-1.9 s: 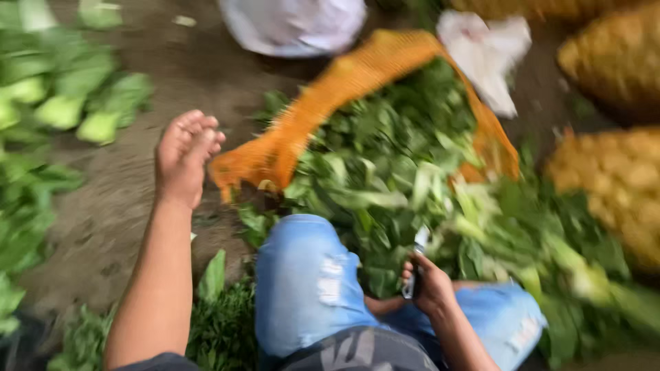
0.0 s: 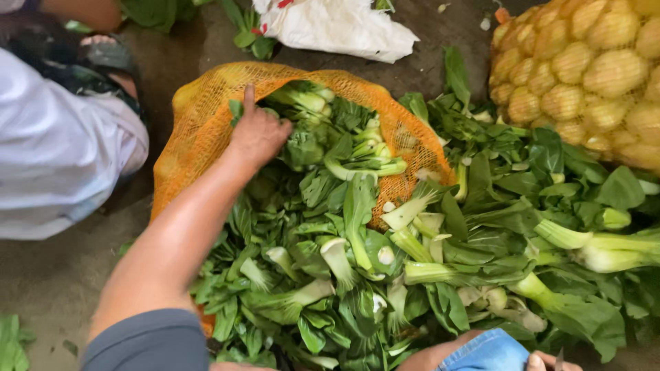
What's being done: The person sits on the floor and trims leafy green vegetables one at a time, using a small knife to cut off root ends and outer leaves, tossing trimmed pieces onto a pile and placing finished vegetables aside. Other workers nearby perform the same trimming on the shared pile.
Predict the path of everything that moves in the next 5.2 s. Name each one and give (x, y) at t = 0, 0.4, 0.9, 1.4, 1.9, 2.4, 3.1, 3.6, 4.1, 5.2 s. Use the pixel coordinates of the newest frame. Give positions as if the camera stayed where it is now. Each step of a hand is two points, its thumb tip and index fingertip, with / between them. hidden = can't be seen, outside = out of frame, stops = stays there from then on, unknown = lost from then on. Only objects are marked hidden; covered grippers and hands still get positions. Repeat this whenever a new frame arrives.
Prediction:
small knife: hidden (554, 362) (420, 324) outside outside outside outside outside outside outside
bok choy head: (304, 139) (343, 266) (379, 348) outside outside outside outside outside outside outside
left hand: (271, 131)/(280, 126) (295, 282)/(307, 254) (379, 370)/(357, 329) outside outside outside outside outside outside outside

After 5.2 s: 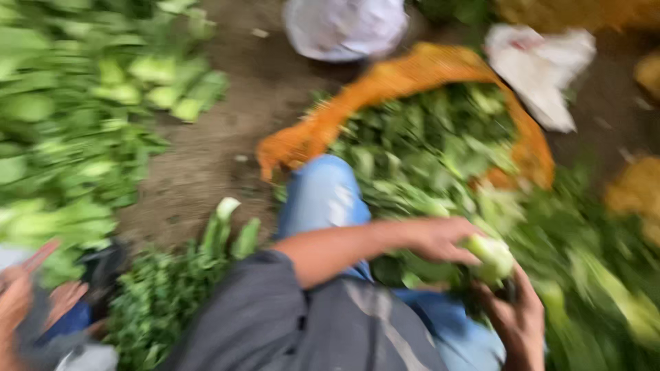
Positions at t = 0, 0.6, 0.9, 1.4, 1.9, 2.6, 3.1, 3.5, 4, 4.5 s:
small knife: (509, 289) (503, 295) (478, 283) (467, 282) (580, 278) (477, 233) (427, 225) (427, 233) (496, 272) (440, 262)
bok choy head: (488, 258) (451, 263) (422, 248) (414, 260) (448, 218) (209, 79) (227, 84) stops
bok choy head: hidden hidden hidden hidden hidden hidden (400, 228) (397, 228) (455, 243) (445, 241)
left hand: (479, 265)/(489, 245) (481, 284)/(500, 256) (458, 273)/(472, 243) (446, 281)/(462, 253) (439, 213)/(455, 202) (187, 60)/(204, 60) (291, 51)/(298, 33) (376, 191)/(385, 171) (446, 268)/(460, 225) (443, 264)/(455, 225)
right hand: (475, 283)/(494, 255) (462, 286)/(483, 267) (481, 299)/(499, 274) (474, 301)/(479, 273) (541, 257)/(545, 260) (473, 251)/(484, 255) (417, 241)/(440, 214) (420, 247)/(443, 228) (466, 274)/(485, 240) (451, 283)/(465, 259)

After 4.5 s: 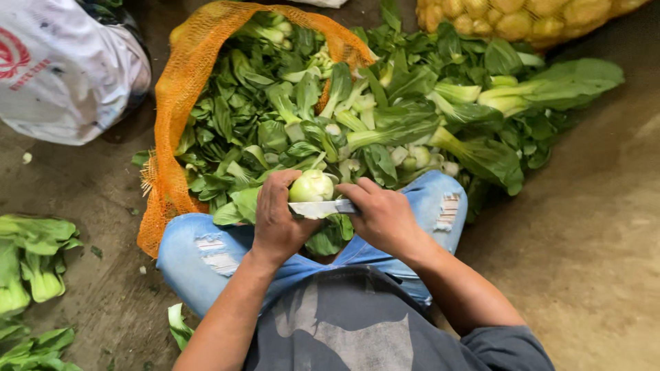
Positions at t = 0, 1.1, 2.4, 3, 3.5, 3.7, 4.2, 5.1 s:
small knife: (326, 208) (331, 207) (363, 187) (340, 193) (378, 201) (360, 196) (398, 153) (344, 156)
bok choy head: (310, 191) (313, 196) (340, 174) (325, 181) (326, 197) (326, 200) (304, 163) (200, 260)
left hand: (327, 209)/(299, 175) (334, 219)/(312, 181) (353, 199)/(344, 156) (338, 201)/(313, 164) (334, 221)/(327, 161) (332, 223)/(329, 159) (319, 181)/(303, 144) (112, 274)/(125, 263)
right hand: (349, 214)/(338, 188) (336, 220)/(325, 177) (341, 204)/(341, 183) (352, 203)/(351, 179) (358, 219)/(355, 176) (348, 223)/(332, 183) (391, 172)/(395, 139) (343, 168)/(347, 153)

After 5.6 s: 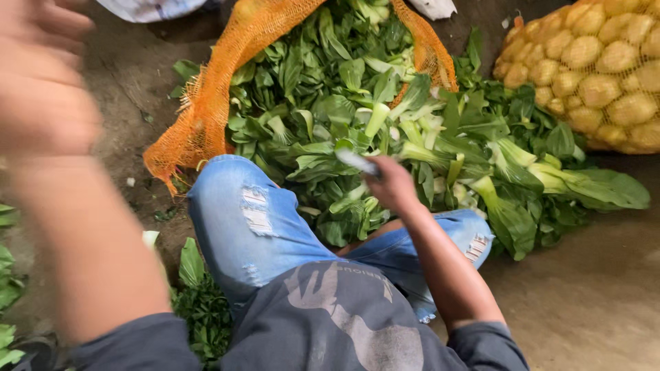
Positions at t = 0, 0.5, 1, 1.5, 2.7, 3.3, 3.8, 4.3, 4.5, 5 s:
small knife: (359, 163) (338, 146) (411, 214) (425, 213) (384, 199) (441, 159) (393, 161) (377, 115) (332, 96) (348, 122)
bok choy head: (325, 160) (325, 160) (439, 177) (411, 182) (387, 201) (272, 155) (172, 202) hidden hidden hidden
right hand: (362, 177)/(364, 159) (345, 158)/(348, 137) (443, 173)/(419, 175) (412, 211)/(409, 204) (398, 212)/(398, 202) (422, 168)/(419, 166) (381, 166)/(385, 158) (370, 127)/(380, 115) (337, 109)/(348, 76) (362, 133)/(361, 115)

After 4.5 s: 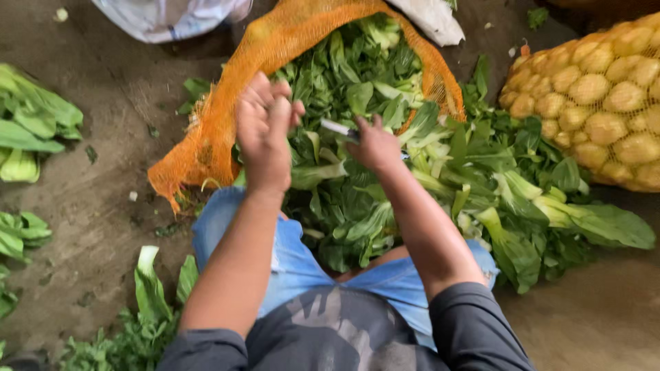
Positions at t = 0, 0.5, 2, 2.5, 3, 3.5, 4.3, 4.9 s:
small knife: (341, 130) (357, 155) (501, 254) (476, 262) (414, 252) (408, 254) (494, 274) (528, 226)
bok choy head: hidden hidden (335, 165) (406, 192) (410, 237) (417, 253) (462, 279) (470, 220)
left hand: (268, 97)/(257, 76) (303, 104)/(296, 90) (325, 129)/(342, 107) (403, 214)/(421, 162) (405, 257)/(421, 215) (407, 269)/(428, 235) (443, 224)/(453, 209) (459, 240)/(468, 192)
right hand: (346, 143)/(358, 111) (370, 168)/(370, 150) (477, 249)/(477, 239) (473, 264)/(484, 247) (428, 266)/(440, 238) (433, 260)/(438, 240) (465, 292)/(461, 243) (495, 229)/(485, 195)

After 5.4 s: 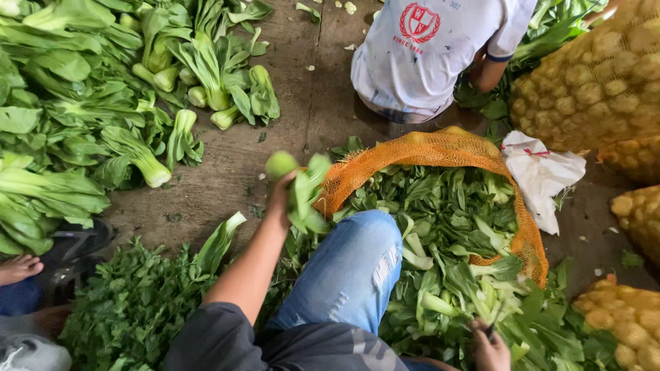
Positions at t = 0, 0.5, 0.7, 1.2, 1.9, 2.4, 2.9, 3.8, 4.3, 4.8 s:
small knife: (493, 324) (490, 307) (415, 292) (488, 347) (477, 359) (461, 331) (414, 274) (505, 332) (513, 325) (488, 347)
loose bok choy stalk: hidden hidden hidden hidden hidden hidden hidden (435, 283) (430, 293) (504, 324)
left hand: (296, 177)/(301, 177) (333, 99)/(332, 91) (355, 129)/(356, 120) (419, 209)/(425, 198) (407, 230)/(410, 220) (407, 236)/(410, 226) (423, 228)/(423, 219) (431, 298)/(420, 290) (436, 313)/(438, 276) (456, 334)/(509, 304)
right hand: (474, 316)/(473, 313) (470, 309)/(481, 307) (424, 317)/(435, 290) (488, 365)/(500, 351) (471, 365)/(467, 360) (463, 347)/(456, 327) (399, 292)/(395, 273) (498, 355)/(508, 347) (501, 338)/(515, 333) (473, 333)/(495, 318)

